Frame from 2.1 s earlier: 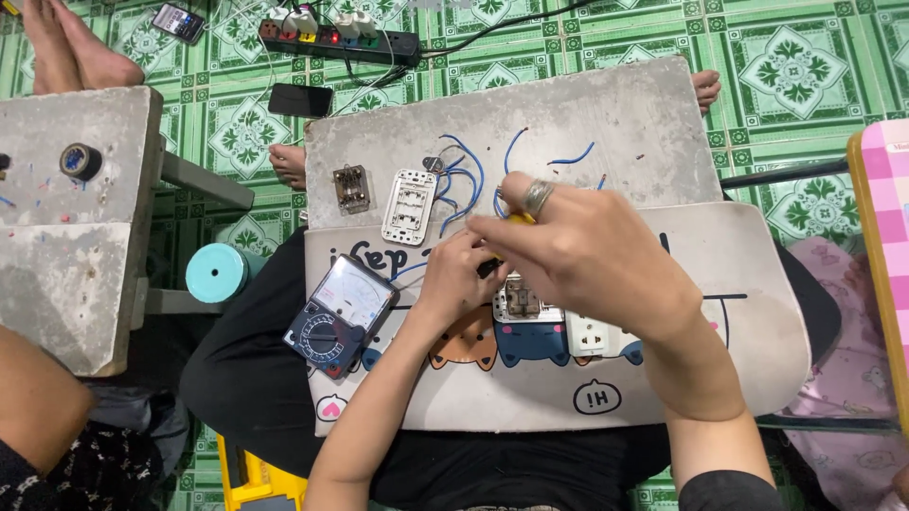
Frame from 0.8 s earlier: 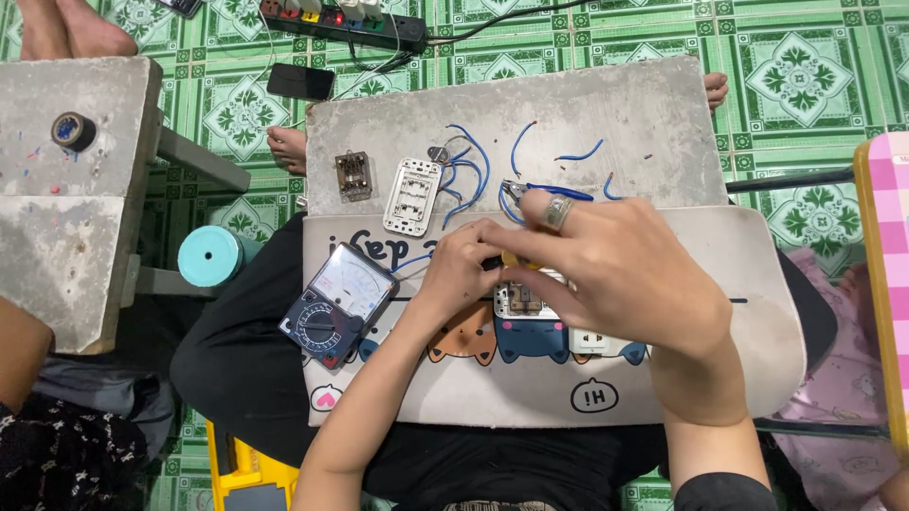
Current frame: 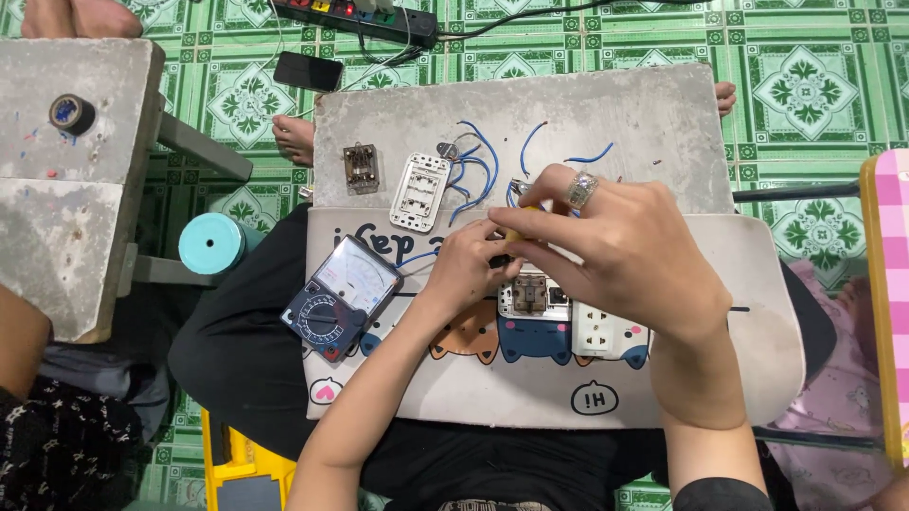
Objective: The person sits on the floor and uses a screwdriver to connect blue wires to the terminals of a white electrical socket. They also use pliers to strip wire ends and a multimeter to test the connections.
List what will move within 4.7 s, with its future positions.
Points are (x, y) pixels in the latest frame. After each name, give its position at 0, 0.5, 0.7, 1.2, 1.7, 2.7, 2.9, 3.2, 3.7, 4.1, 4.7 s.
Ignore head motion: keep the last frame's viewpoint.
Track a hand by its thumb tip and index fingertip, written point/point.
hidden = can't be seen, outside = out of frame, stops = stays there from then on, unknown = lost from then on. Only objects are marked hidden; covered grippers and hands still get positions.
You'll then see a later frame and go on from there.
yellow and red screwdriver: (517, 230) (521, 229) (521, 234) (511, 239) (505, 245) (500, 241) (499, 248) (507, 241) (495, 244) (509, 235) (729, 193)
right hand: (515, 238)/(497, 215) (528, 228)/(496, 206) (518, 239)/(505, 210) (510, 241)/(494, 216) (538, 236)/(499, 218) (515, 247)/(478, 213) (509, 258)/(479, 221) (503, 225)/(507, 200) (505, 247)/(481, 219) (503, 234)/(500, 210) (770, 145)/(760, 93)

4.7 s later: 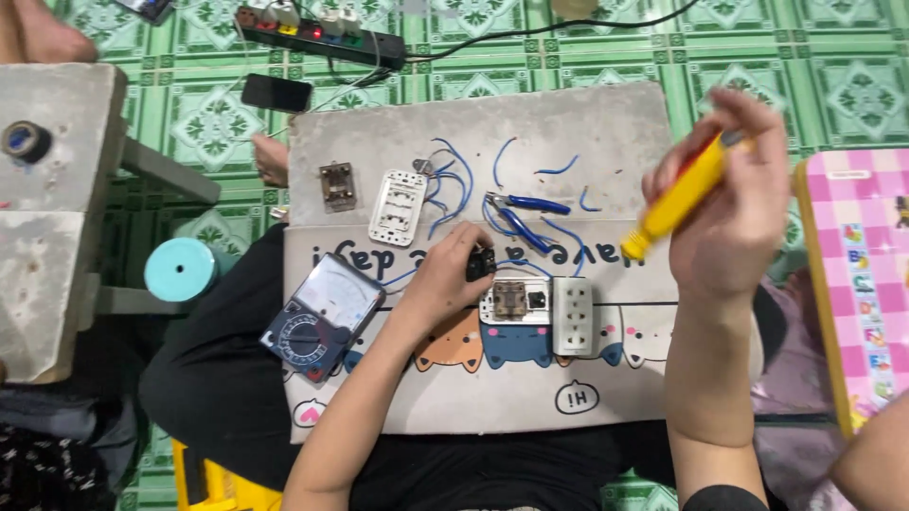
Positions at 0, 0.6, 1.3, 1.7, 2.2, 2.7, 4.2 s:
yellow and red screwdriver: (685, 193) (588, 229) (561, 257) (556, 259) (549, 252) (542, 257) (484, 225)
left hand: (492, 275)/(489, 248) (488, 277)/(483, 254) (491, 272)/(498, 250) (492, 270)/(501, 247) (490, 272)/(500, 248) (488, 271)/(503, 262) (491, 279)/(499, 234)
right hand: (715, 149)/(703, 105) (561, 234)/(564, 229) (538, 256)/(538, 251) (534, 256)/(534, 252) (529, 246)/(529, 246) (524, 249)/(523, 250) (490, 220)/(468, 198)

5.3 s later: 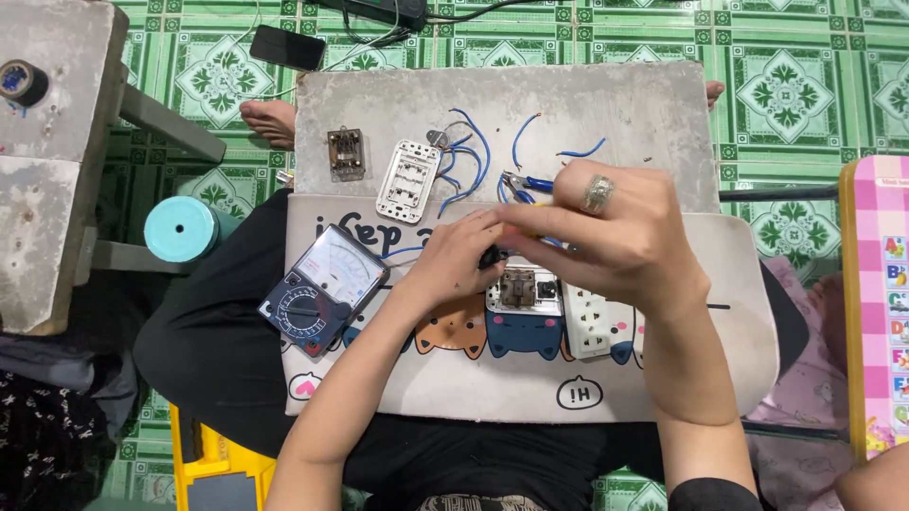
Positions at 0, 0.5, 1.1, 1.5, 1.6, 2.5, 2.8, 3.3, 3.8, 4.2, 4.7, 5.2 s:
yellow and red screwdriver: (517, 231) (512, 230) (512, 228) (509, 228) (522, 213) (506, 230) (511, 228) (520, 226) (520, 220) (519, 221) (525, 216) (514, 237)
right hand: (506, 224)/(503, 205) (526, 235)/(501, 212) (513, 233)/(506, 196) (532, 219)/(496, 204) (514, 232)/(494, 214) (513, 229)/(492, 202) (533, 236)/(484, 224) (523, 243)/(496, 221) (520, 226)/(501, 206) (539, 213)/(503, 204) (523, 224)/(512, 195) (520, 237)/(487, 219)

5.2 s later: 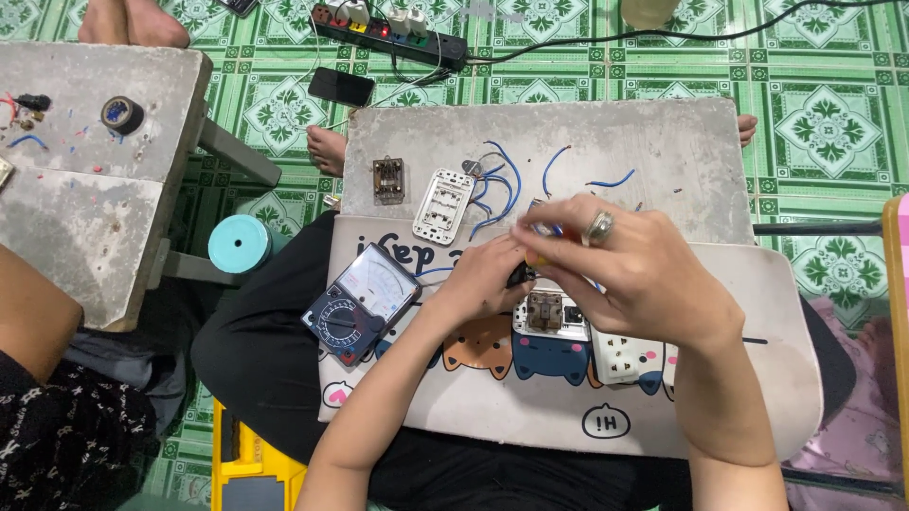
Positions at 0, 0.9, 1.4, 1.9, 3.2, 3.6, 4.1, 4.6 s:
yellow and red screwdriver: (540, 255) (550, 240) (570, 259) (566, 219) (546, 245) (545, 271) (560, 234) (568, 225)
left hand: (531, 283)/(541, 241) (532, 285)/(542, 249) (532, 284)/(533, 262) (533, 285)/(533, 241) (533, 292)/(534, 259) (536, 296)/(537, 270) (533, 293)/(534, 259) (534, 293)/(540, 245)
right hand: (545, 256)/(516, 238) (540, 256)/(536, 234) (531, 275)/(506, 269) (527, 210)/(535, 240) (511, 243)/(544, 277) (518, 303)/(545, 311) (526, 240)/(556, 270) (535, 213)/(556, 256)

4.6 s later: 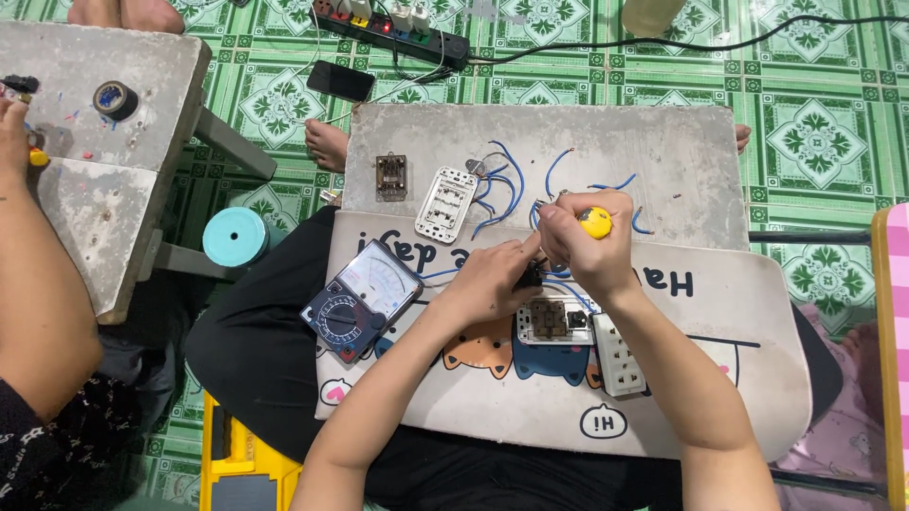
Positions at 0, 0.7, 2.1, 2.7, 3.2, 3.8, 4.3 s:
yellow and red screwdriver: (592, 224) (595, 221) (653, 245) (682, 272) stops
black relay base with blue wires: (533, 274) (533, 274) (527, 262) (531, 252) (535, 257) (541, 262) (535, 265)
left hand: (536, 293)/(544, 245) (536, 294)/(548, 236) (541, 286)/(558, 217) (545, 266)/(545, 225) (553, 268)/(547, 229) (556, 273)/(563, 232) (542, 274)/(555, 238)
right hand: (545, 212)/(564, 257) (551, 204)/(557, 248) (617, 238)/(636, 248) (607, 251)/(586, 244) (587, 262)/(575, 266) (580, 265)/(578, 268) (574, 273)/(578, 267)

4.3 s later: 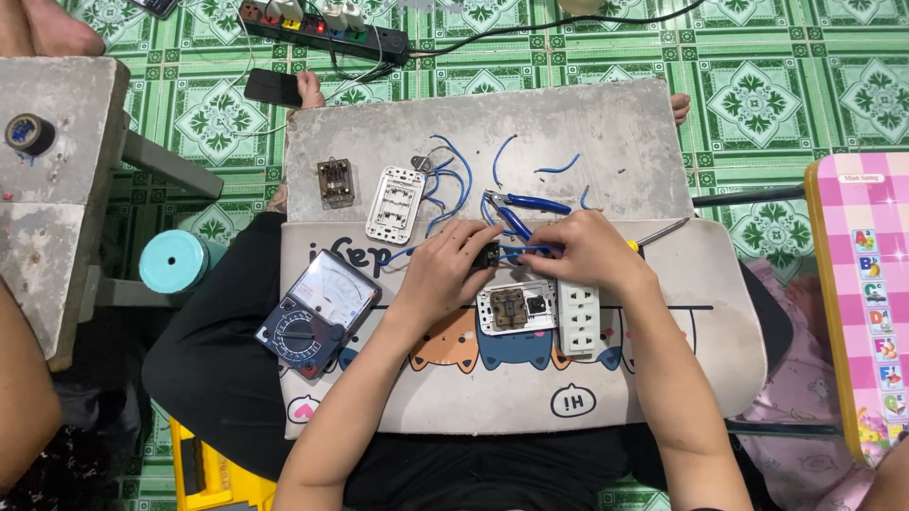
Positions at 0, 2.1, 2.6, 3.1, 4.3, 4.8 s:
black relay base with blue wires: (486, 255) (487, 249) (487, 248) (483, 247) (483, 249) (506, 237)
left hand: (494, 264)/(502, 227) (486, 264)/(495, 225) (487, 263)/(496, 224) (487, 262)/(493, 222) (463, 265)/(474, 231) (483, 251)/(486, 211)

